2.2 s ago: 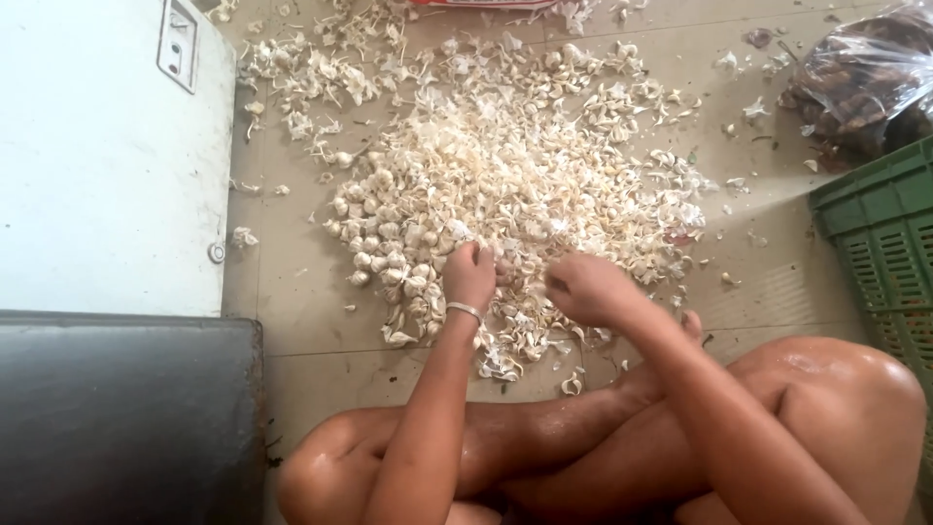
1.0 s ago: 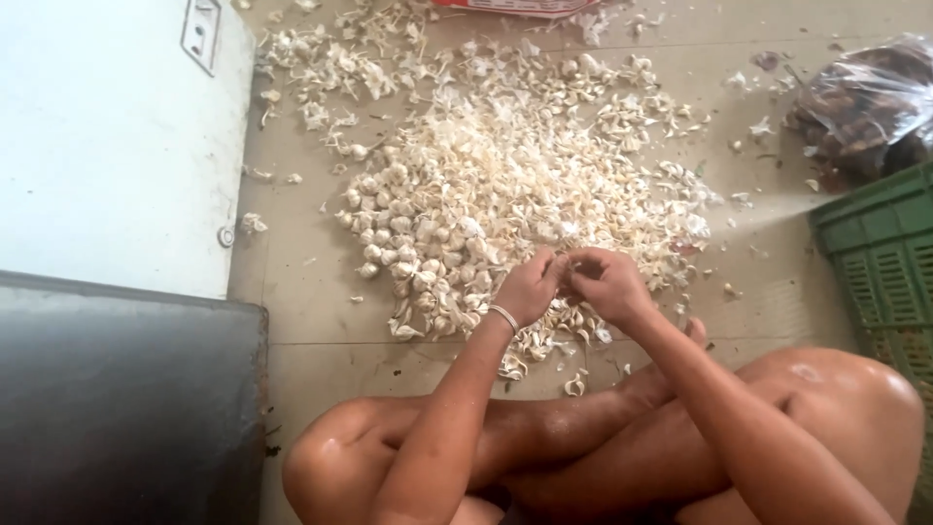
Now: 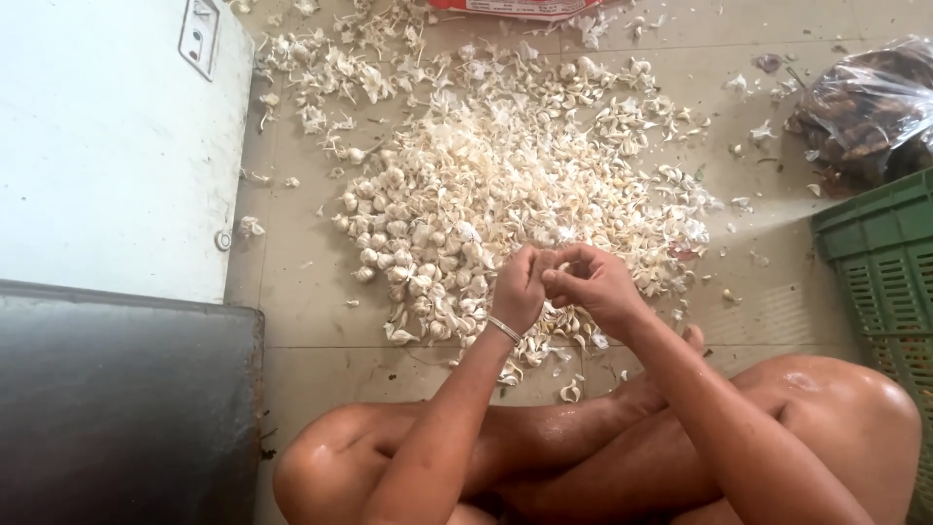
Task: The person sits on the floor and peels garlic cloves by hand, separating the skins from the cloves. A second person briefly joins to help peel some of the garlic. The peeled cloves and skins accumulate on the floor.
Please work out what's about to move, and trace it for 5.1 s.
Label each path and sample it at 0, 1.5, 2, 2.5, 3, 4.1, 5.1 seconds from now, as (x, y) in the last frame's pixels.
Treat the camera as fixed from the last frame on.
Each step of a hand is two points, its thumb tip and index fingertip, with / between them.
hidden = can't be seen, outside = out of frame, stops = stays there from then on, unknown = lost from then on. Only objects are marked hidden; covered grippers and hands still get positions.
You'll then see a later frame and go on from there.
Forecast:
white garlic bulb: hidden hidden hidden hidden hidden (480, 244) (561, 262)
left hand: (548, 252)/(542, 273) (497, 283)/(495, 256) (554, 293)/(534, 242) (554, 337)/(575, 287) (540, 281)/(549, 254) (486, 244)/(485, 231) (558, 258)/(558, 264)
right hand: (550, 277)/(549, 266) (519, 266)/(522, 271) (547, 307)/(553, 274) (582, 331)/(578, 314) (564, 332)/(573, 302) (510, 270)/(526, 229) (576, 253)/(569, 260)

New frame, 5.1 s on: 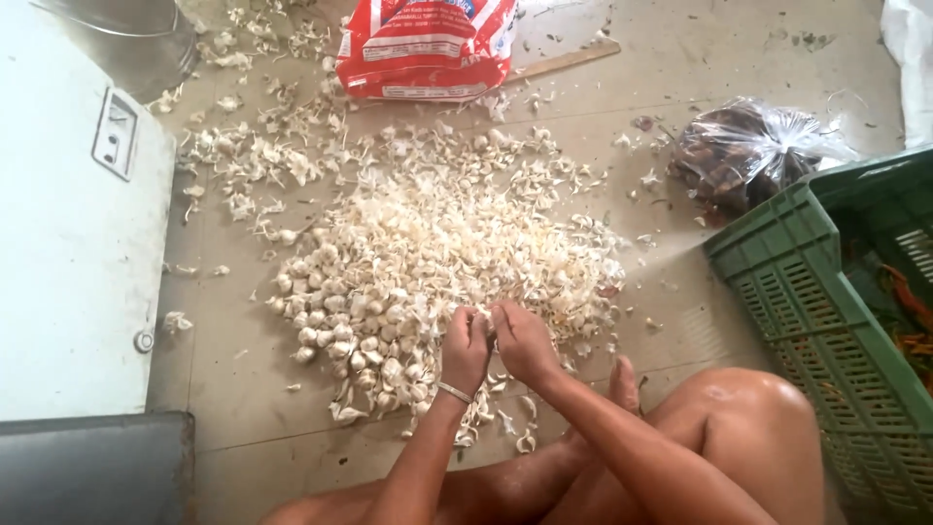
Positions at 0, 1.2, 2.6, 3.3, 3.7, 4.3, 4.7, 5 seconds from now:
white garlic bulb: (487, 319) (479, 305) (457, 300) (455, 314) hidden hidden hidden hidden
papery garlic clove cluster: hidden hidden hidden hidden hidden (410, 319) (438, 318) (424, 313)
left hand: (483, 316)/(485, 322) (472, 307)/(475, 299) (441, 297)/(442, 303) (455, 312)/(454, 311) (414, 331)/(399, 296) (405, 331)/(404, 324) (439, 324)/(437, 314) (429, 321)/(426, 308)
right hand: (498, 309)/(493, 316) (497, 297)/(489, 304) (486, 305)/(488, 318) (486, 321)/(481, 311) (509, 320)/(515, 320) (459, 332)/(461, 326) (453, 339)/(455, 320) (478, 344)/(482, 323)

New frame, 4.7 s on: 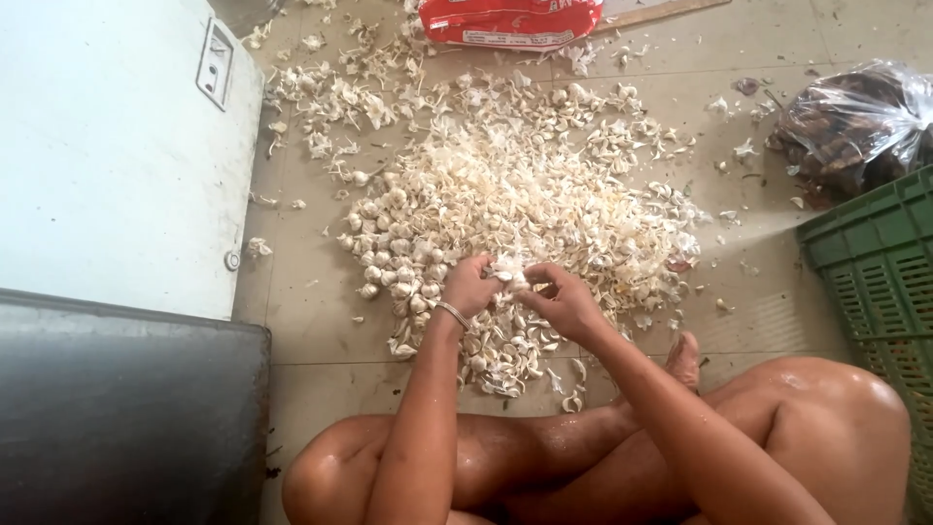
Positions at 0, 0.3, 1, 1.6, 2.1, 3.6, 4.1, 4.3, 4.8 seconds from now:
white garlic bulb: hidden hidden hidden hidden hidden hidden (483, 264) (521, 274) (532, 273)
left hand: (508, 280)/(508, 270) (498, 275)/(497, 262) (479, 258)/(464, 241) (495, 260)/(487, 254) (549, 275)/(550, 290) (465, 288)/(443, 255) (480, 274)/(473, 244) (524, 290)/(517, 261) (536, 275)/(535, 262)
right hand: (521, 294)/(525, 278) (544, 305)/(551, 286) (530, 262)/(554, 226) (558, 310)/(566, 296) (551, 292)/(547, 284) (553, 309)/(563, 297) (524, 291)/(522, 279) (529, 280)/(527, 271) (540, 270)/(538, 268)

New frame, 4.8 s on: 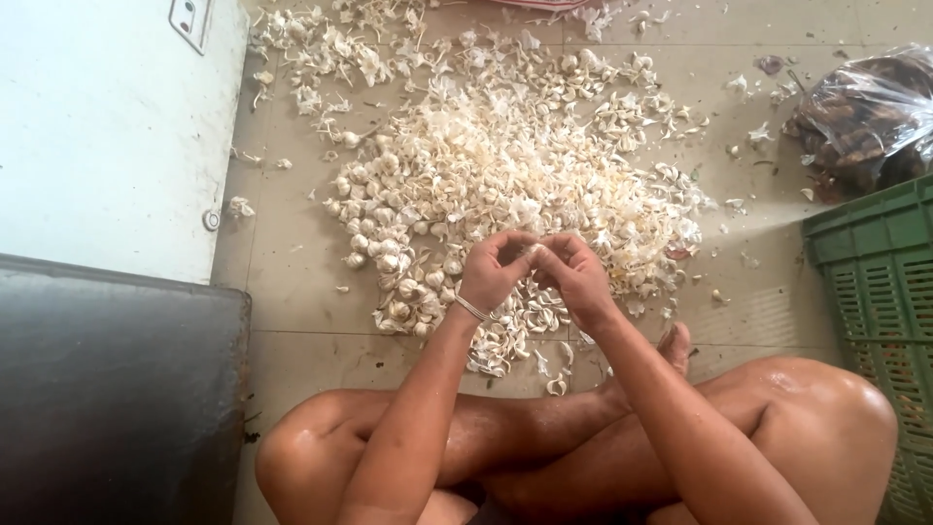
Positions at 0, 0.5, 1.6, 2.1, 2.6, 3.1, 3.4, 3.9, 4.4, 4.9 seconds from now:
left hand: (536, 256)/(536, 242) (538, 254)/(535, 254) (539, 256)/(536, 257) (543, 255)/(542, 250) (533, 250)/(539, 244) (543, 250)/(530, 249) (539, 254)/(539, 260) (536, 254)/(535, 237) (553, 274)/(543, 270) (548, 263)/(542, 253)
right hand: (540, 252)/(538, 249) (555, 242)/(552, 250) (556, 241)/(547, 259) (553, 241)/(548, 248) (559, 235)/(551, 241) (551, 242)/(544, 253) stops

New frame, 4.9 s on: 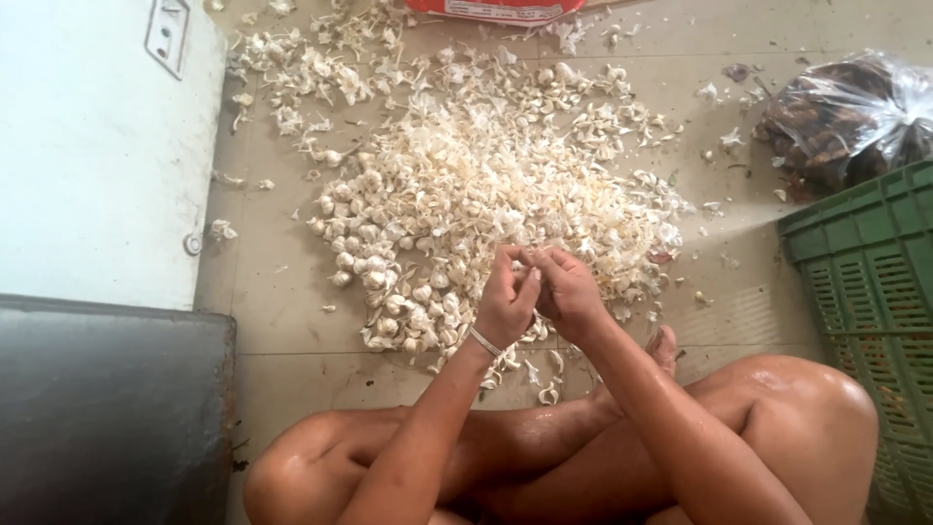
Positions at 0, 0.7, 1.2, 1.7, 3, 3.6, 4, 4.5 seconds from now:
white garlic bulb: hidden hidden hidden hidden (467, 252) (514, 271) stops
left hand: (535, 271)/(528, 261) (519, 264)/(526, 254) (533, 265)/(532, 256) (523, 257)/(527, 264) (475, 244)/(470, 263) (508, 257)/(508, 270) (502, 253)/(511, 284) (508, 260)/(514, 274)
right hand: (540, 252)/(533, 266) (551, 250)/(544, 258) (528, 270)/(534, 291) (536, 265)/(540, 278) (568, 313)/(568, 305) (515, 277)/(511, 268) (514, 270)/(510, 278) (525, 265)/(517, 277)

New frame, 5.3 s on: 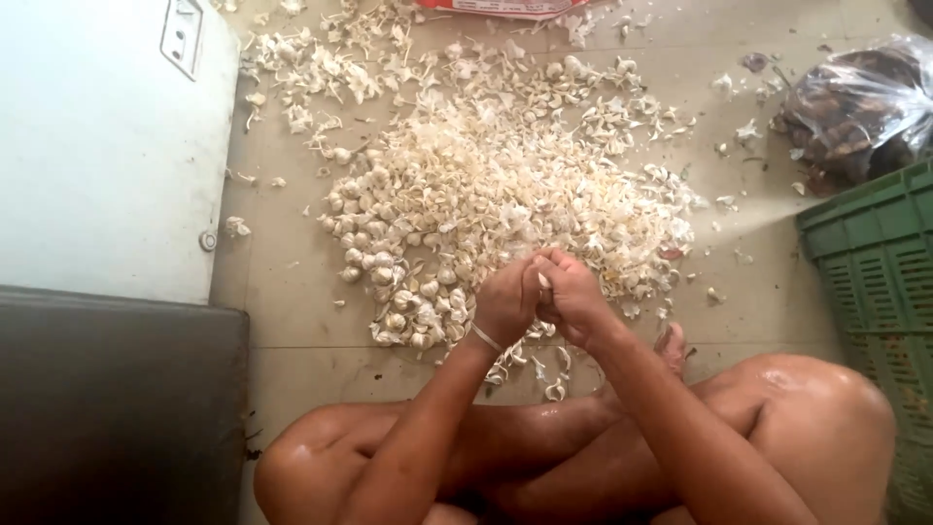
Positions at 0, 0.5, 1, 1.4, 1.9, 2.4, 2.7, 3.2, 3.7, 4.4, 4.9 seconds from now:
white garlic bulb: (542, 279) (519, 265) (524, 268) (515, 259) (516, 261) (517, 265) hidden hidden hidden hidden hidden
left hand: (531, 267)/(538, 259) (511, 257)/(516, 267) (518, 261)/(526, 282) (503, 252)/(504, 277) (501, 249)/(503, 274) (521, 257)/(521, 274) (494, 256)/(482, 263) (461, 271)/(467, 237) (468, 268)/(467, 241) (525, 342)/(539, 327) (500, 284)/(513, 260)
right hand: (538, 258)/(529, 264) (524, 265)/(523, 267) (529, 265)/(530, 274) (530, 272)/(527, 263) (520, 274)/(522, 280) (522, 278)/(519, 268) (534, 270)/(540, 278) (550, 38)/(546, 18) (530, 94)/(526, 81) (544, 378)/(540, 369) (519, 352)/(528, 329)

